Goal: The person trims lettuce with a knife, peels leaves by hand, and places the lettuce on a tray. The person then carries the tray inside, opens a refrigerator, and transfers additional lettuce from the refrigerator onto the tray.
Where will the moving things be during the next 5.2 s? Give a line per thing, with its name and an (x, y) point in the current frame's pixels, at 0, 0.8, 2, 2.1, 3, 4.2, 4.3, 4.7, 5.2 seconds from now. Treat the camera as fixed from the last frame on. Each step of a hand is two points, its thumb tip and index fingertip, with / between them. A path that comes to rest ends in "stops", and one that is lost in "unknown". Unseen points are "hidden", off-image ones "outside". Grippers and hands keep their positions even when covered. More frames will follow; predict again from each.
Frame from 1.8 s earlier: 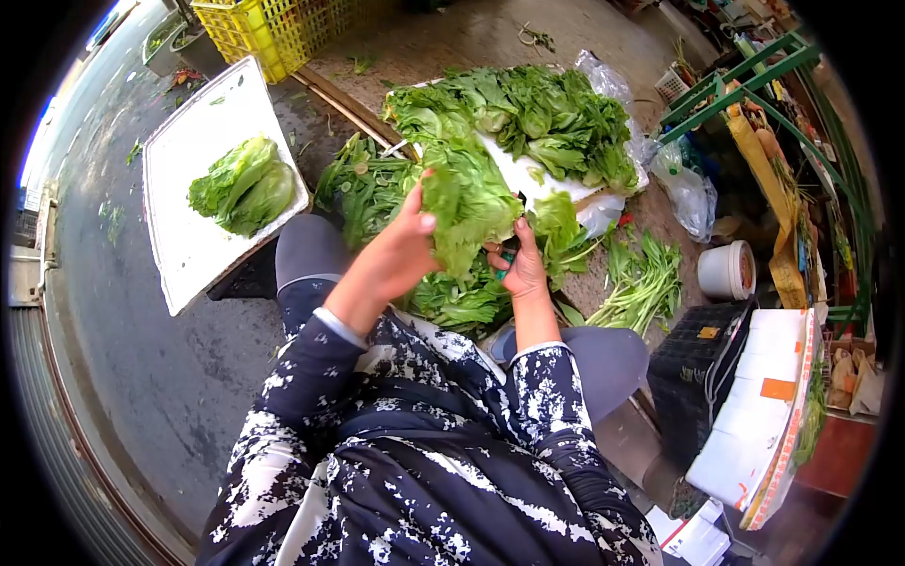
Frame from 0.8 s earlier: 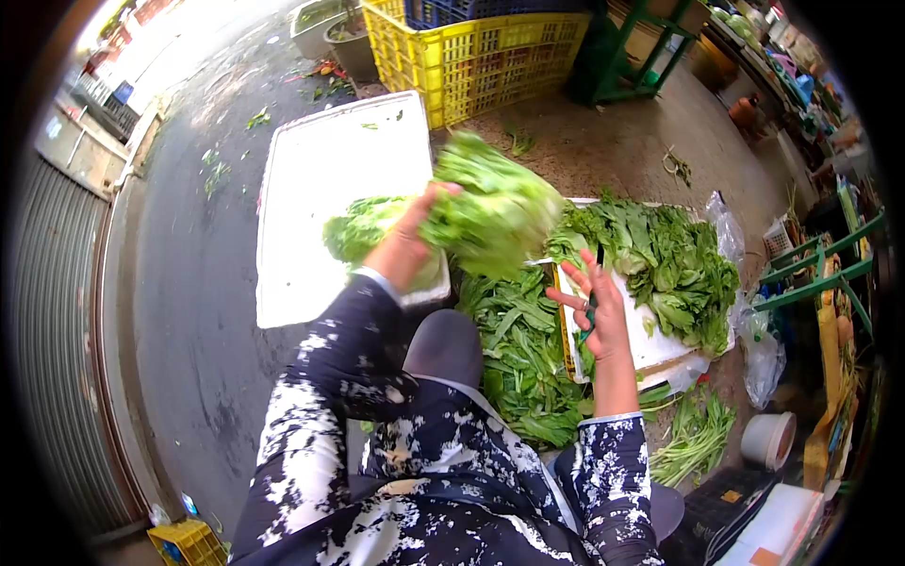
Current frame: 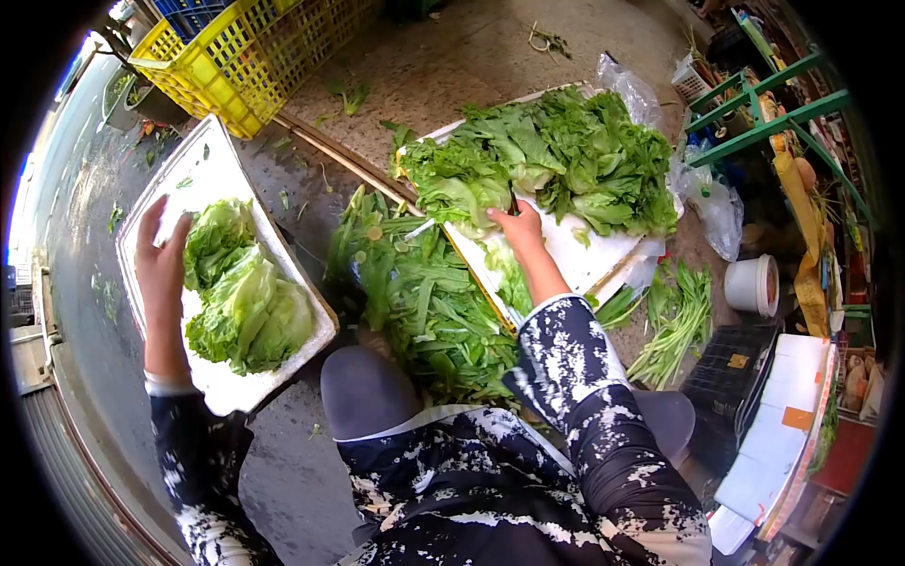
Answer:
small knife with teal handle: (513, 207) (537, 284) (510, 238) (551, 224) (449, 201) (486, 263) (526, 273) (556, 331) (573, 244)
slender pale lettuce head: (455, 181) (441, 209) (399, 209) (408, 212) (431, 194) (403, 207) (408, 206) (405, 215) (483, 189)
left hand: (185, 216)/(167, 196) (451, 209)/(466, 192) (444, 229)/(440, 202) (451, 238)/(441, 206) (471, 269)/(438, 208) (434, 245)/(449, 229) (420, 234)/(438, 208) (413, 249)/(450, 204) (481, 251)/(471, 254)
right hand: (489, 213)/(500, 205) (544, 230)/(530, 221) (492, 245)/(505, 224) (519, 228)/(523, 216) (455, 212)/(432, 170) (479, 279)/(489, 254) (504, 274)/(520, 255) (544, 265)/(534, 259) (539, 232)/(535, 212)

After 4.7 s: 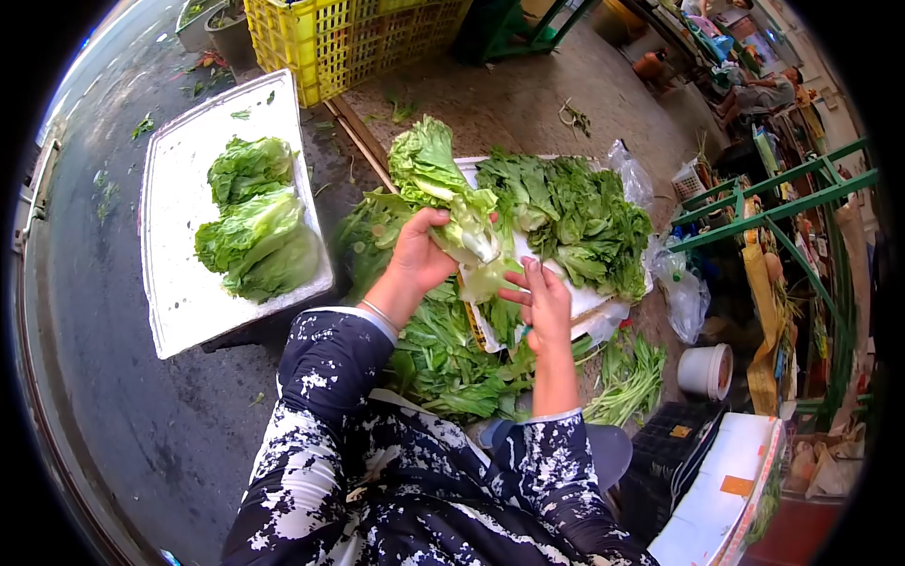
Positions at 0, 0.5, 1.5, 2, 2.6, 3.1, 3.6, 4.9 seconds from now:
small knife with teal handle: (529, 323) (558, 252) (588, 289) (653, 310) (630, 316) (603, 322) hidden (486, 378)
slender pale lettuce head: (443, 191) (501, 196) (524, 242) (606, 280) (528, 368) (538, 337) (491, 356) (243, 85)
left hand: (443, 214)/(476, 196) (485, 243)/(472, 250) (497, 259)/(501, 263) (459, 282)/(437, 244) (530, 309)/(577, 290) (542, 370)/(547, 294) (488, 332)/(530, 297) (245, 105)/(263, 53)
right hand: (532, 261)/(523, 263) (536, 233)/(534, 224) (572, 259)/(572, 251) (647, 287)/(651, 274) (592, 363)/(585, 330) (579, 309)/(576, 296) (572, 362)/(571, 358) (475, 376)/(475, 374)

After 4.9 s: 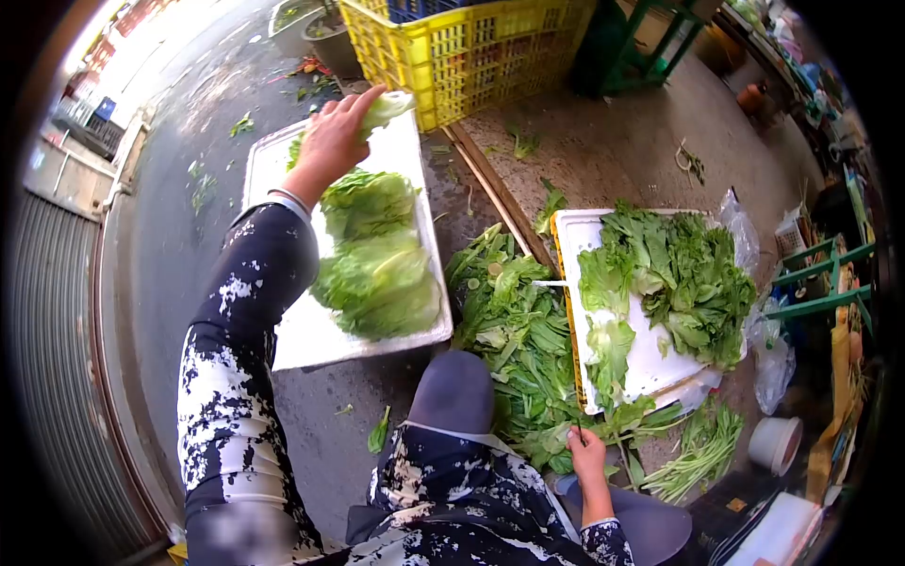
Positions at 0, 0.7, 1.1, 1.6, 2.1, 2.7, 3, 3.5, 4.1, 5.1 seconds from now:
small knife with teal handle: (580, 436) (640, 312) (646, 296) (670, 351) (657, 335) (647, 308) (654, 316) (712, 333) (736, 314) (649, 340)
slender pale lettuce head: (361, 122) (370, 168) stops
large leafy lettuce head: (641, 248) (642, 246) (646, 242) (628, 281) (593, 279) (584, 271) (584, 274) (601, 281) (600, 290) (583, 273)
left hand: (364, 143)/(381, 87) (568, 302)/(584, 258) (604, 330)/(604, 311) (620, 293)/(609, 288) (581, 258)/(608, 263) (580, 258)/(610, 262) (576, 259)/(610, 260) (579, 260)/(619, 256) (571, 263)/(610, 261) (558, 257)/(597, 246)
right hand: (570, 433)/(570, 430) (649, 279)/(652, 287) (667, 270)/(663, 278) (678, 329)/(672, 333) (657, 335)/(672, 306) (642, 310)/(668, 280) (647, 309)/(661, 284) (740, 313)/(728, 308) (722, 261)/(715, 245) (654, 311)/(625, 311)

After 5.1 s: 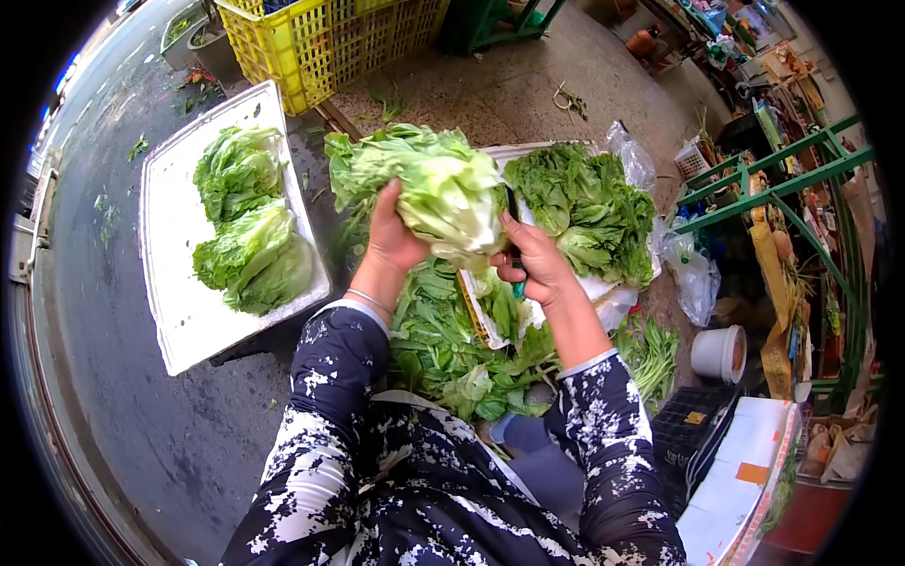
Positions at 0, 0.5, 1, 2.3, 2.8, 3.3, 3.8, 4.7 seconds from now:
small knife with teal handle: (515, 243) (524, 256) (532, 268) (502, 250) (475, 289) (528, 250) (563, 223) (494, 282)
large leafy lettuce head: (427, 191) (425, 187) (458, 203) (436, 241) (207, 97) (249, 124) (240, 124) (240, 124)
small green lettuce head: (583, 243) (583, 243) (583, 243) (583, 243) (583, 243) (583, 243) (562, 215) (437, 213)
left hand: (390, 176)/(439, 164) (382, 201)/(420, 180) (449, 237)/(457, 202) (421, 291)/(436, 182) (206, 103)/(234, 61) (238, 141)/(249, 107) (307, 139)/(334, 94) (442, 190)/(460, 190)
right hand: (507, 210)/(484, 223) (518, 235)/(518, 235) (541, 226)/(524, 218) (459, 244)/(467, 195) (460, 276)/(459, 271) (432, 323)/(434, 320) (552, 221)/(578, 217) (522, 238)/(504, 226)

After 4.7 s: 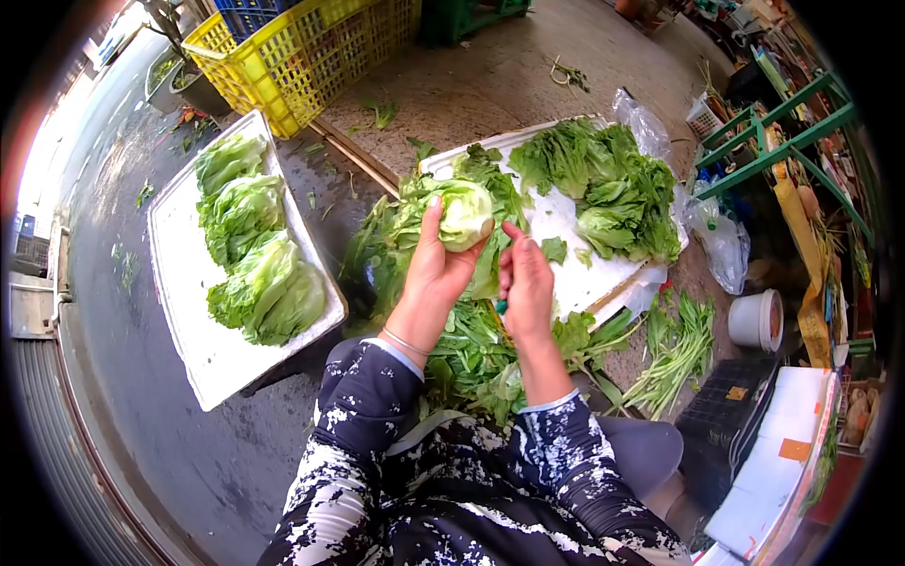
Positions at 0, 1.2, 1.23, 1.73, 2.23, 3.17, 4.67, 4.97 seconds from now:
small knife with teal handle: (505, 290) (523, 256) (525, 254) (508, 261) (545, 269) hidden (533, 260) (495, 253)
small green lettuce head: (445, 215) (448, 201) (448, 200) (472, 208) (484, 217) (230, 168) (232, 176) (232, 176)
ruffled green lettuce head: (615, 219) (615, 219) (615, 219) (615, 219) (615, 219) (615, 219) (470, 209) (459, 212)
left hand: (436, 199)/(457, 195) (470, 228)/(468, 200) (470, 229)/(468, 202) (458, 219)/(469, 205) (485, 235)/(484, 209) (210, 191)/(212, 187) (463, 205)/(481, 204) (458, 203)/(475, 205)
right hand: (527, 239)/(508, 227) (512, 236)/(504, 232) (513, 236)/(506, 232) (480, 261)/(505, 229) (540, 247)/(527, 244) (501, 379)/(500, 374) (524, 252)/(537, 227) (489, 258)/(513, 224)

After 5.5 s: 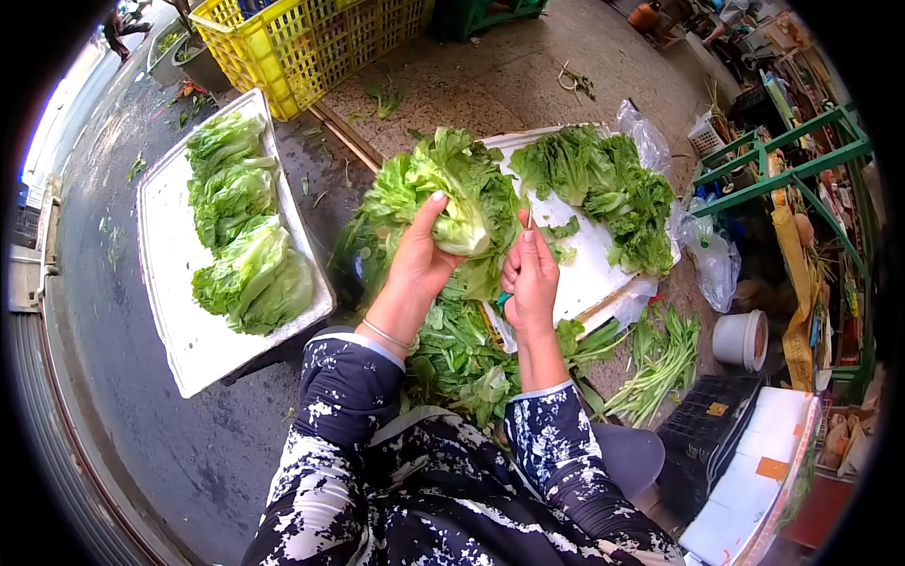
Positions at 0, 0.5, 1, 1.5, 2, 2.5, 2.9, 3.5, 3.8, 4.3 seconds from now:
small knife with teal handle: (516, 262) (497, 240) (473, 309) (524, 250) (524, 272) (483, 331) (597, 319) (642, 285) (640, 282) (625, 289)
ruffled green lettuce head: (441, 195) (411, 188) (393, 190) (485, 173) (461, 197) (233, 154) (201, 178) (206, 172) stops
broad green lettuce head: (642, 241) (642, 241) (642, 241) (642, 241) (642, 241) (642, 241) (642, 241) (645, 245) (650, 247) (568, 233)
left hand: (441, 196)/(450, 194) (427, 198)/(414, 183) (396, 187)/(414, 183) (366, 185)/(398, 183) (410, 204)/(421, 193) (211, 175)/(220, 172) (186, 179)/(163, 174) (497, 258)/(497, 249) (509, 259)/(505, 254) (518, 237)/(520, 226)
right hand: (522, 236)/(513, 217) (471, 233)/(476, 228) (467, 253)/(469, 257) (509, 233)/(511, 226) (494, 262)/(506, 250) (474, 290)/(476, 269) (610, 289)/(604, 286) (661, 262)/(653, 267) (659, 265)/(656, 269) (608, 278)/(613, 263)

